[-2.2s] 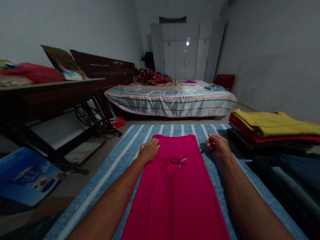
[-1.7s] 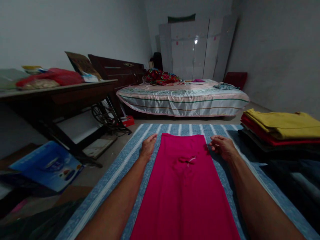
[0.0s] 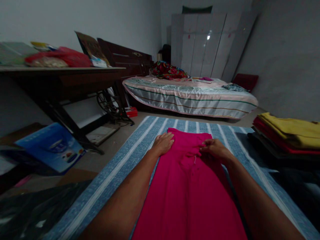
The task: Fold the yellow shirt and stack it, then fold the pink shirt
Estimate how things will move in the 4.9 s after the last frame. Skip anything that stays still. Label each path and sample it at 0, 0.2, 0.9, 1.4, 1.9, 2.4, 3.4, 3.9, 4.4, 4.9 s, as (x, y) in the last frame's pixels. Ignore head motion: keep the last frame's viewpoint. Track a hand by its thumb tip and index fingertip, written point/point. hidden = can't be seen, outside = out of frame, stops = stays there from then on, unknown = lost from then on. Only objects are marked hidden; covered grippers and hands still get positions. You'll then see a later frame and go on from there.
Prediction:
pink shirt with drawstring: (190, 177) (189, 178) (190, 179) (189, 180) (189, 180) (188, 179) (188, 183) stops
left hand: (172, 141)/(174, 136) (173, 141)/(174, 136) (174, 140)/(175, 136) (174, 140)/(174, 136) (179, 142)/(178, 136) (181, 140)/(177, 135) (194, 157)/(193, 159) (196, 168)/(193, 171) (193, 173)/(194, 177) (190, 169)/(191, 172)
right hand: (199, 150)/(204, 149) (200, 145)/(204, 144) (199, 150)/(197, 140) (202, 151)/(199, 138) (201, 147)/(197, 147) (197, 148)/(195, 147) (200, 147)/(196, 145) stops

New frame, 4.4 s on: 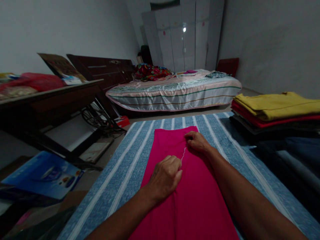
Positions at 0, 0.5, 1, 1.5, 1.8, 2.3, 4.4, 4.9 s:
left hand: (178, 170)/(179, 174) (176, 167)/(175, 170) (174, 165)/(172, 166) (175, 161)/(174, 161) (182, 164)/(178, 162) (177, 164)/(177, 168) (177, 169)/(174, 167) (172, 169)/(174, 172)
right hand: (190, 142)/(184, 141) (190, 141)/(186, 141) (187, 136)/(188, 140) (187, 138)/(189, 141) (189, 139)/(189, 141) (188, 139)/(189, 141) (194, 144)/(191, 143) unknown

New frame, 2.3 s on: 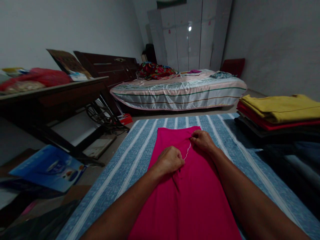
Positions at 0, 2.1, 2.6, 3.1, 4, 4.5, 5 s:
pink shirt with drawstring: (182, 178) (182, 180) (183, 180) (183, 181) (182, 181) (182, 182) (180, 185)
left hand: (179, 163)/(180, 167) (181, 168)/(177, 166) (175, 168)/(177, 171) (178, 172)/(179, 174) (174, 162)/(179, 163) (173, 170)/(170, 168) (175, 175)/(174, 167)
right hand: (192, 139)/(192, 140) (197, 143)/(195, 143) unknown

